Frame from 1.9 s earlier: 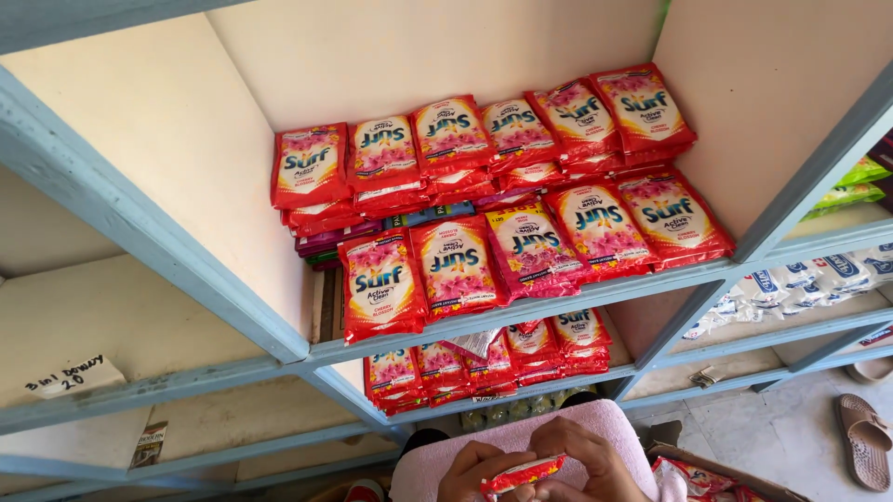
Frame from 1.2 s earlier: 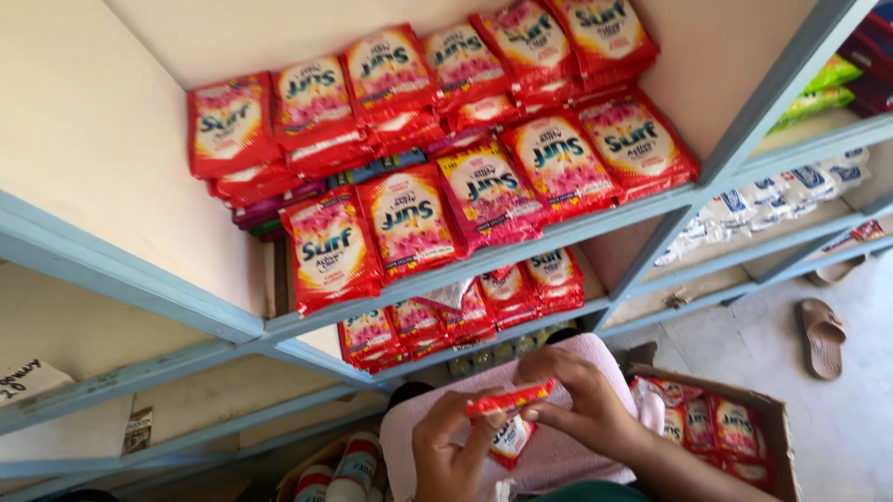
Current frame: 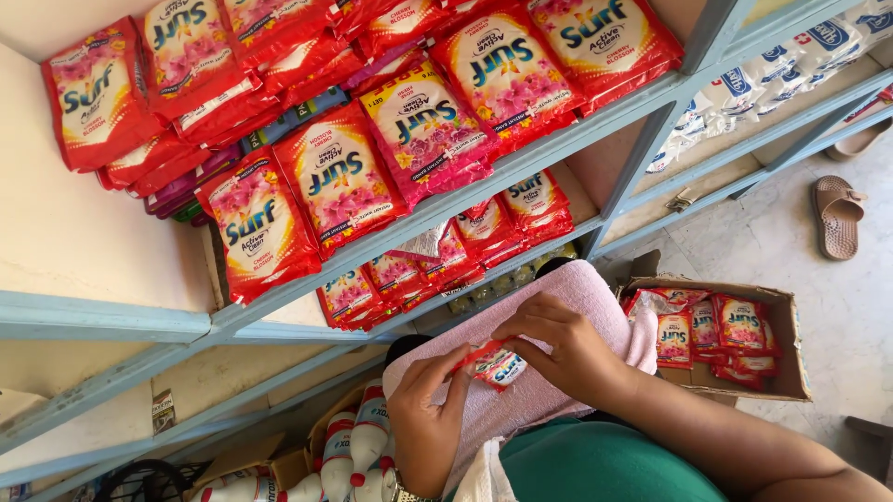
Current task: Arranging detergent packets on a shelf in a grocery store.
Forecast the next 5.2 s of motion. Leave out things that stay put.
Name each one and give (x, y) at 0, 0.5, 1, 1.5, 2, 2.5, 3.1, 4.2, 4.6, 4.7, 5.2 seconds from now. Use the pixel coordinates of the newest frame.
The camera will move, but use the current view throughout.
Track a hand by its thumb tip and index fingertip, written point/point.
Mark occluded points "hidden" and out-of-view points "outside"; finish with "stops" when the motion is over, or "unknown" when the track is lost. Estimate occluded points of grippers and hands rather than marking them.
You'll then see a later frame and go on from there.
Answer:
red Surf detergent sachet strip: (491, 363) (480, 354) (496, 351) (481, 372) (462, 362) (489, 367) (471, 370) (618, 145) (625, 18) (638, 7) (636, 3)
left hand: (468, 370)/(462, 347) (498, 387)/(465, 329) (501, 375)/(515, 369) (436, 356)/(480, 341) (465, 366)/(468, 342) (498, 381)/(489, 350) (452, 359)/(459, 346) (578, 140)/(531, 49) (577, 10)/outside (604, 13)/outside (619, 71)/(654, 28)
right hand: (509, 347)/(499, 331) (494, 355)/(489, 350) (497, 292)/(491, 290) (512, 410)/(497, 408) (501, 386)/(492, 318) (508, 378)/(500, 348) (500, 394)/(495, 365) (683, 190)/(677, 135) (703, 59)/(712, 16) (692, 77)/(711, 19) (684, 67)/(695, 33)

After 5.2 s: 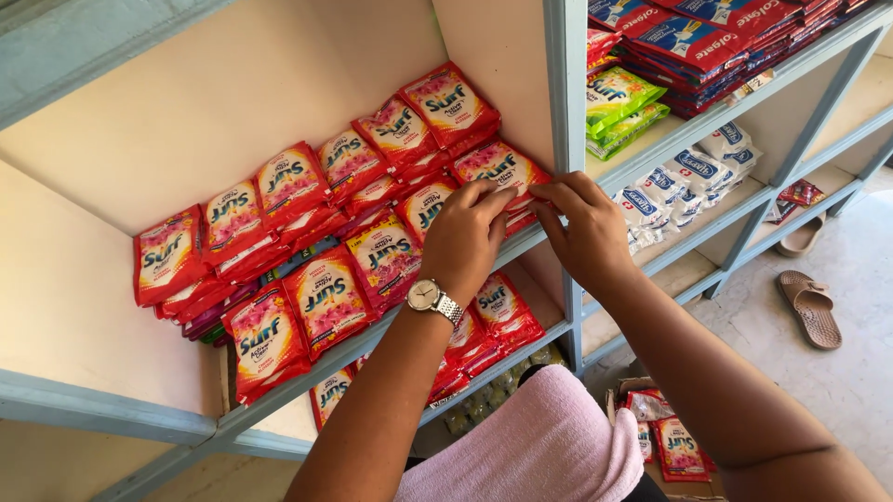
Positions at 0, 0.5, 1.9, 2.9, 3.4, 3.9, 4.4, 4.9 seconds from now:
red Surf detergent sachet strip: (502, 176) (503, 208) stops
red Surf detergent sachet strip: (713, 417) (713, 417) (713, 417) (713, 417) (669, 355) (626, 340) (530, 325) (516, 336)
left hand: (500, 215)/(514, 188) (524, 312)/(540, 272) (448, 489)/(447, 472) (450, 487)/(451, 472) (450, 485)/(452, 472) (454, 482)/(455, 467) (473, 453)/(470, 438) (495, 423)/(489, 397)
right hand: (539, 207)/(536, 189) (562, 256)/(559, 228) (641, 425)/(640, 408) (655, 404)/(647, 389) (706, 388)/(708, 389) (696, 374)/(700, 366) (672, 328)/(668, 313) (607, 332)/(588, 316)

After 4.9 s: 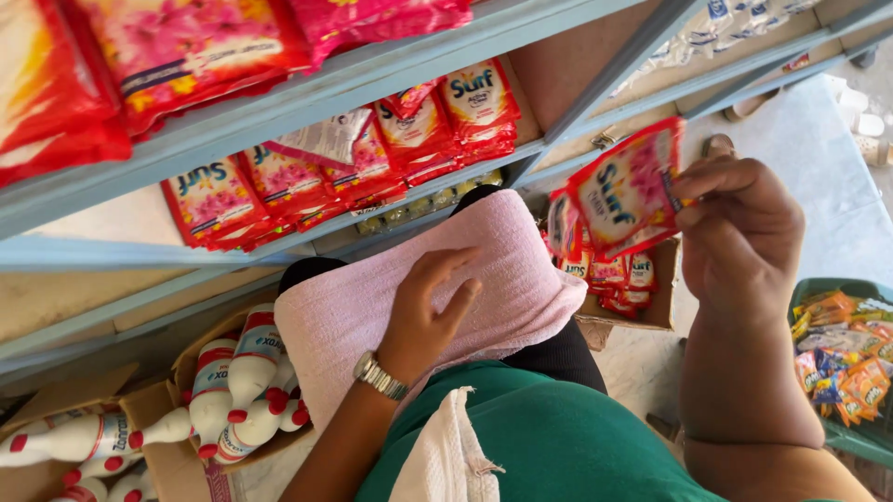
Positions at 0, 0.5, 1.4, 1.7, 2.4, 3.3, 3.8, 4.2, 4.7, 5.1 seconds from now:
red Surf detergent sachet strip: (621, 192) (513, 246) (457, 302) (446, 293) (418, 323) (440, 352) (423, 320) (409, 304) (406, 297) (411, 296)
left hand: (478, 285)/(477, 252) (467, 299)/(468, 282) (422, 307)/(428, 280) (409, 302)/(408, 270) (401, 328)/(405, 289) (434, 369)/(421, 363) (431, 347)/(434, 321) (424, 324)/(420, 299) (409, 316)/(412, 287) (401, 313)/(412, 294)
right hand: (701, 218)/(700, 189) (586, 226)/(578, 207) (483, 260)/(472, 253) (475, 312)/(448, 275) (459, 335)/(426, 316) (420, 351)/(423, 339) (421, 308)/(406, 279) (449, 328)/(456, 296) (442, 328)/(436, 306) (440, 333)/(433, 313)

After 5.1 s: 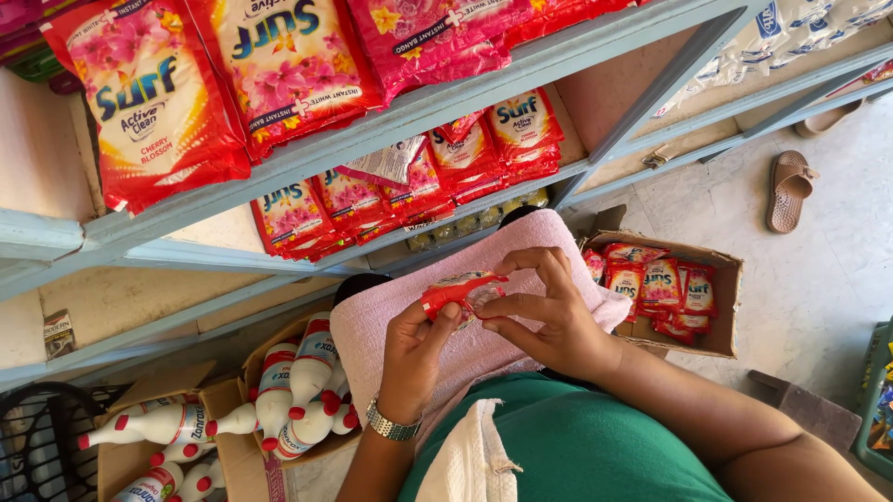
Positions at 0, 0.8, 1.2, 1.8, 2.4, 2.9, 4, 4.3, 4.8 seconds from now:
red Surf detergent sachet strip: (463, 294) (469, 296) (466, 300) (470, 299) (485, 303) (489, 312) (467, 332) (437, 317) (446, 313)
left hand: (452, 313)/(461, 295) (456, 314)/(466, 298) (472, 320)/(472, 296) (473, 319)/(468, 300) (474, 325)/(470, 305) (468, 323)/(461, 306) (421, 291)/(465, 290) (372, 280)/(383, 269) (418, 299)/(410, 276)
right hand: (489, 331)/(484, 311) (492, 331)/(488, 316) (501, 305)/(503, 294) (508, 293)/(504, 286) (501, 313)/(491, 301) (497, 313)/(489, 303) (499, 370)/(487, 352) (502, 378)/(491, 366) (501, 368)/(483, 352)

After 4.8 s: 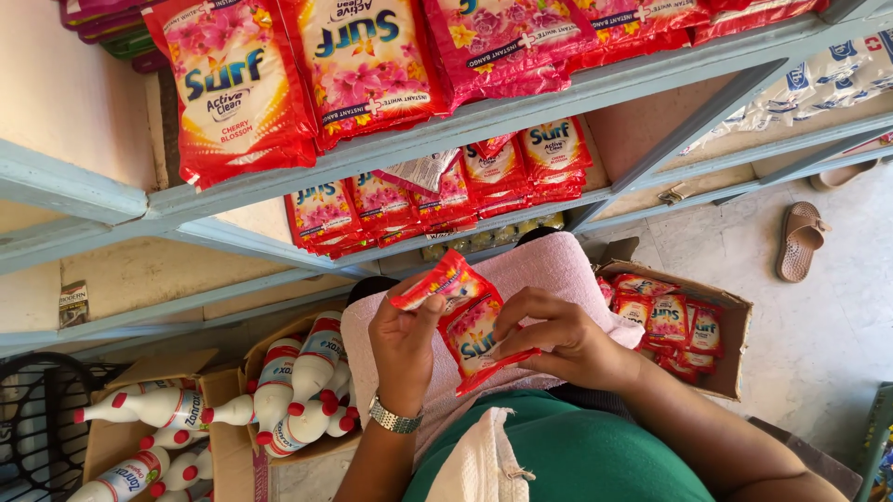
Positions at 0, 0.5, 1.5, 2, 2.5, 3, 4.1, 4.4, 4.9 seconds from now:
red Surf detergent sachet strip: (463, 315) (498, 324) (486, 321) (488, 326) (496, 329) (515, 312) outside outside outside
left hand: (436, 299)/(430, 276) (479, 324)/(491, 311) (476, 321)/(489, 322) (480, 322)/(493, 323) (507, 342)/(497, 310) (494, 330)/(491, 287) outside outside outside
right hand: (514, 375)/(499, 358) (519, 338)/(515, 326) (517, 284)/(510, 257) (515, 293)/(509, 264) (520, 309)/(517, 277) (540, 305)/(524, 281) outside outside outside

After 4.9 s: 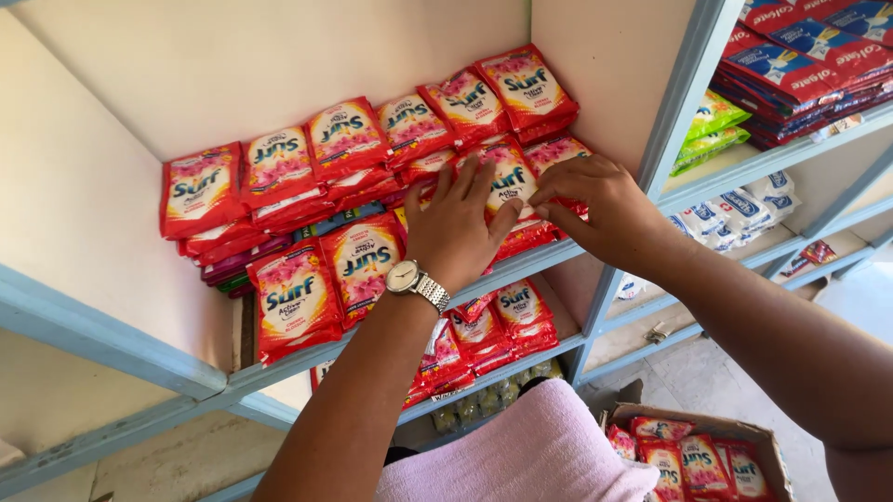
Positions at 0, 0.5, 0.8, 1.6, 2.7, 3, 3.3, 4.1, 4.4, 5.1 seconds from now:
red Surf detergent sachet strip: (505, 184) (489, 234) stops
red Surf detergent sachet strip: (702, 466) (702, 466) (702, 466) (702, 466) (656, 416) (662, 423) (662, 425) (651, 401) (618, 365) (553, 382)
left hand: (517, 206)/(488, 160) (549, 313)/(554, 261) (491, 453)/(493, 408) (456, 494)/(442, 467) (464, 488)/(454, 462) (464, 489)/(456, 466) (464, 489)/(457, 470) (462, 486)/(457, 465) (483, 450)/(478, 426) (516, 411)/(494, 363)
right hand: (542, 215)/(540, 205) (593, 306)/(587, 291) (627, 389)/(624, 391) (646, 469)/(640, 454) (656, 442)/(671, 435) (656, 450)/(670, 452) (665, 446)/(680, 452) (660, 378)/(661, 364) (646, 351)/(645, 330) (579, 374)/(575, 344)

